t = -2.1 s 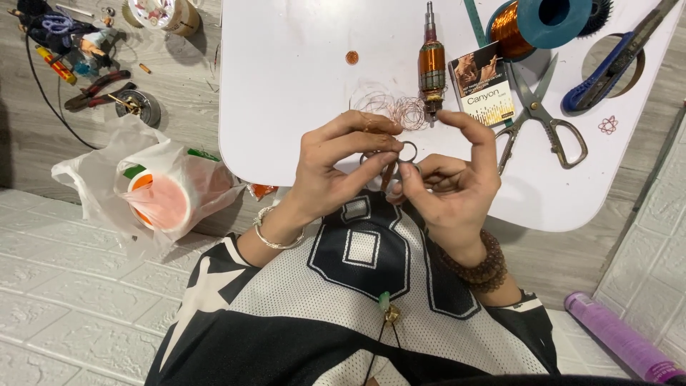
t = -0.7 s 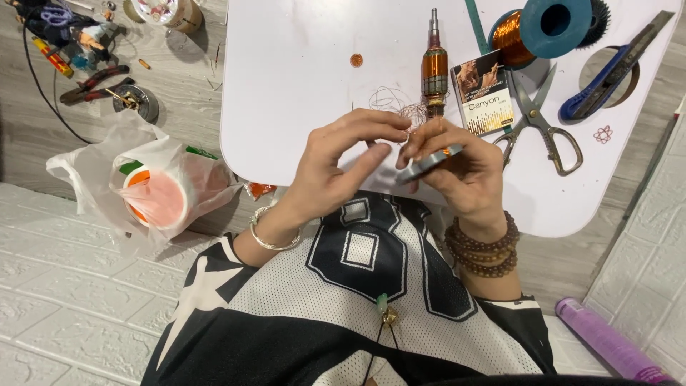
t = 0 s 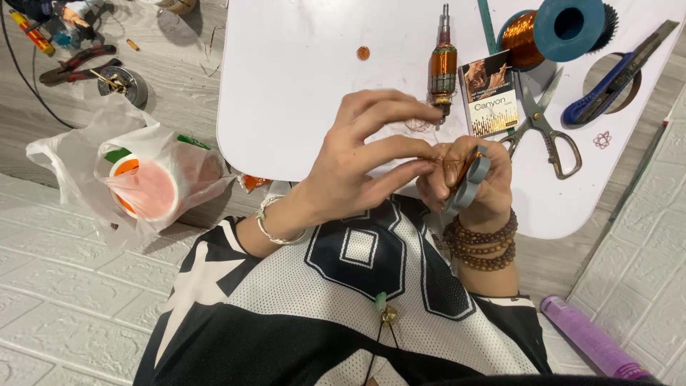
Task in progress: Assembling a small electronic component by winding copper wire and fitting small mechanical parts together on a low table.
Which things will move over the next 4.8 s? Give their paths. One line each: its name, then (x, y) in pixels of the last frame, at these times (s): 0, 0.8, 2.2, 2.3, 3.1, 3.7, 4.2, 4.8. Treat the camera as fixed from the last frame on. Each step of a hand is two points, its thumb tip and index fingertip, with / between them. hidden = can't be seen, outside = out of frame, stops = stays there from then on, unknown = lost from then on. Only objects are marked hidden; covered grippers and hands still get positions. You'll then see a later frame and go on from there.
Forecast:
gray multi-ring frame with copper winding: (468, 180) (473, 181) (480, 181) (479, 180) (460, 165) (463, 167) (419, 135) (407, 149)
loose thin copper wire: (420, 124) (430, 129) (416, 143) (416, 143) (437, 121) (423, 127) (422, 106) (426, 113)
left hand: (429, 168)/(434, 153) (421, 167)/(423, 160) (428, 177)/(438, 159) (428, 176)/(435, 161) (414, 173)/(419, 175) (418, 166)/(415, 143) (420, 168)/(429, 138) (415, 166)/(421, 124)
right hand: (475, 184)/(454, 179) (481, 182)/(458, 181) (486, 184)/(465, 180) (486, 184)/(465, 181) (448, 168)/(465, 150) (447, 184)/(467, 150) (410, 151)/(429, 122) (398, 161)/(414, 135)

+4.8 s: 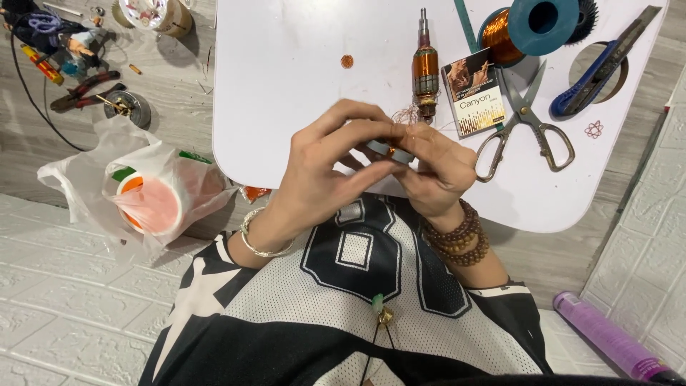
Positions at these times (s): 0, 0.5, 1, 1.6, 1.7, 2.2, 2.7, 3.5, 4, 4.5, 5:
gray multi-ring frame with copper winding: (390, 151) (368, 121) (302, 146) (284, 157) (297, 144) (368, 146) (379, 172) (342, 94) (350, 93) (348, 161) (287, 113)
loose thin copper wire: (405, 116) (385, 97) (387, 107) (380, 115) (358, 122) (402, 126) (417, 148) (389, 119) (375, 143) (404, 141) (367, 124)
left hand: (397, 167)/(399, 127) (376, 140)/(372, 105) (311, 173)/(305, 140) (290, 187)/(288, 148) (304, 171)/(302, 136) (371, 168)/(369, 136) (378, 182)/(385, 165) (345, 100)/(350, 70) (347, 105)/(344, 61) (357, 172)/(355, 159) (311, 119)/(301, 93)
right hand: (384, 164)/(396, 137) (404, 148)/(402, 114) (433, 142)/(436, 118) (421, 146)/(426, 130) (429, 140)/(437, 117) (374, 163)/(376, 156) (388, 149)/(388, 147) (408, 150)/(403, 152) (381, 157)/(371, 155) (369, 156)/(378, 147) (360, 139)/(365, 137)

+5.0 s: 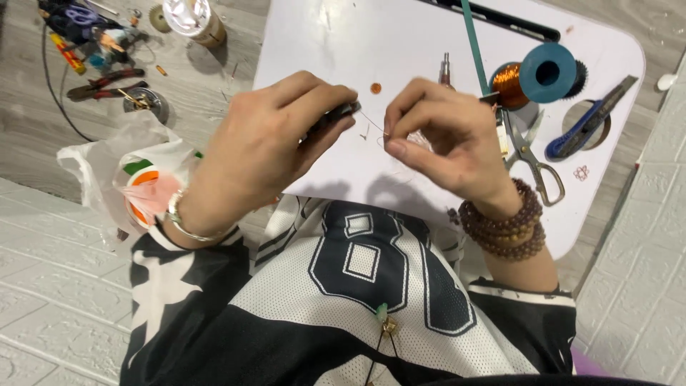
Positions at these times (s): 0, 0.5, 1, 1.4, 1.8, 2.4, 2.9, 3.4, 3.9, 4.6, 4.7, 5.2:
gray multi-ring frame with copper winding: (332, 118) (356, 105) (363, 121) (358, 174) (328, 130) (334, 123) (366, 120) (376, 122) (368, 134) (380, 140) (380, 140) (395, 135)
loose thin copper wire: (397, 137) (371, 155) (357, 164) (405, 152) (400, 142) (403, 119) (415, 118) (414, 125) (414, 122) (401, 160) (401, 161) (391, 175)
left hand: (351, 126)/(347, 102) (360, 117)/(344, 83) (363, 135)/(350, 101) (364, 182)/(368, 164) (344, 134)/(339, 117) (355, 118)/(356, 92) (371, 137)/(378, 119) (374, 140)/(386, 117) (380, 147)/(389, 127) (380, 131)/(398, 121) (379, 130)/(398, 120) (380, 129)/(395, 112)
right hand: (389, 151)/(394, 149) (362, 167)/(362, 163) (357, 160)/(359, 151) (373, 158)/(374, 153) (380, 163)/(369, 121) (401, 139)/(399, 132) (396, 140)/(393, 133) (386, 155)/(382, 151) (375, 159)/(376, 162) (397, 146)/(396, 128) (398, 151)/(398, 129) (395, 138)/(399, 126)

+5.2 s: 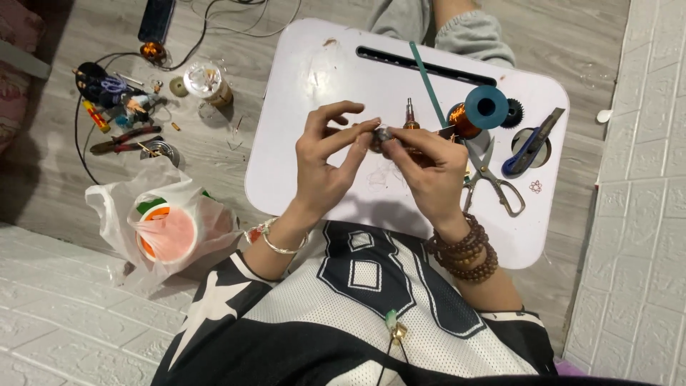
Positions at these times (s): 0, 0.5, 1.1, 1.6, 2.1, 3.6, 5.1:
gray multi-ring frame with copper winding: (382, 135) (398, 125) (407, 140) (399, 180) (394, 165) (374, 159) (401, 186)
loose thin copper wire: (382, 169) (400, 162) (398, 163) (395, 150) (398, 139) (388, 131) (395, 136)
left hand: (369, 130)/(380, 115) (375, 133)/(377, 137) (386, 144)/(387, 139) (386, 148)/(387, 143) (388, 170)/(394, 152) (381, 161)/(379, 155) (394, 174)/(395, 161)
right hand: (382, 139)/(385, 129) (408, 135)/(414, 126) (415, 149)/(423, 143) (417, 168)/(411, 168) (417, 157)/(412, 159) (404, 163)/(405, 151) (411, 185)/(406, 182)

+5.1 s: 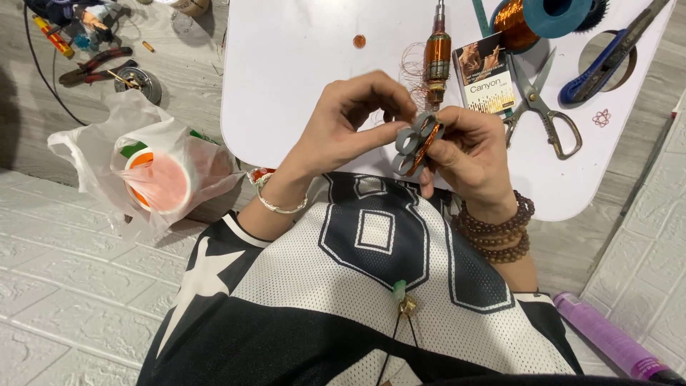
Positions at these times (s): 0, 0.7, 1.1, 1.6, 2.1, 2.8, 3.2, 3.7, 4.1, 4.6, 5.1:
gray multi-ring frame with copper winding: (418, 144) (448, 129) (463, 124) (436, 155) (416, 140) (426, 122) (439, 104) (451, 67) (449, 63) (454, 62) (439, 122)
loose thin copper wire: (414, 75) (412, 89) (410, 92) (403, 84) (401, 73) (412, 73) (416, 79) (414, 80) (417, 83) (415, 85) (411, 80)
left hand: (409, 131)/(413, 112) (392, 113)/(402, 98) (392, 130)/(406, 92) (393, 100)/(399, 88) (387, 96)/(401, 91) (397, 99)/(405, 97) (397, 100)/(414, 112) (395, 100)/(412, 91) (411, 117)/(416, 97) (402, 101)/(406, 90) (389, 86)/(399, 92)
right hand: (432, 143)/(425, 138) (460, 134)/(452, 122) (475, 124)/(463, 115) (452, 150)/(445, 139) (418, 142)/(423, 131) (429, 116)/(436, 101) (452, 96)/(454, 82) (473, 69)/(476, 47) (464, 67)/(478, 46) (474, 69)/(488, 50) (459, 109)/(442, 100)

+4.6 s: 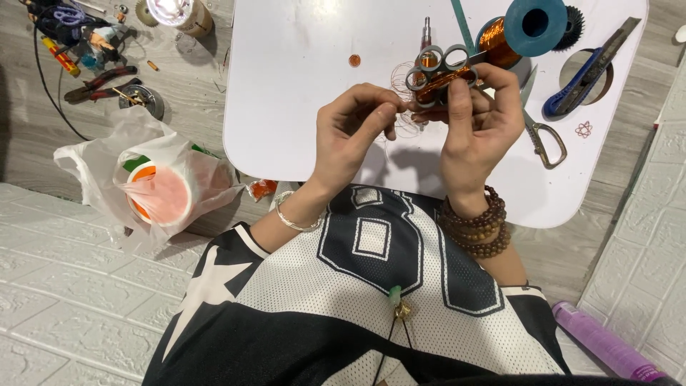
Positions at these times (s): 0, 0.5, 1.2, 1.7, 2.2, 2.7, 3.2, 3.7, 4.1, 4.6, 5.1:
gray multi-ring frame with copper winding: (441, 77) (428, 132) (408, 150) (411, 167) (408, 165) (412, 112) (406, 132) (409, 139) (405, 117) (387, 136) (323, 155)
loose thin copper wire: (405, 99) (402, 94) (400, 90) (398, 94) (397, 102) (388, 101) (392, 93) (391, 97) (393, 91) (399, 108) (399, 119)
left hand: (393, 113)/(397, 103) (382, 100)/(392, 105) (394, 115)/(404, 112) (399, 146)/(402, 138) (389, 152)/(393, 143) (398, 143)/(402, 99) (387, 144)/(409, 111) (395, 141)/(400, 123) (389, 122)/(393, 107) (379, 145)/(384, 125) (312, 158)/(330, 141)
right hand: (460, 83)/(472, 66) (447, 120)/(431, 112) (409, 165)/(408, 134) (418, 173)/(421, 157) (420, 166)/(418, 152) (425, 115)/(427, 104) (416, 140)/(426, 126) (413, 147)/(426, 123) (392, 150)/(398, 142) (426, 126)/(424, 121) (445, 101)/(437, 100)

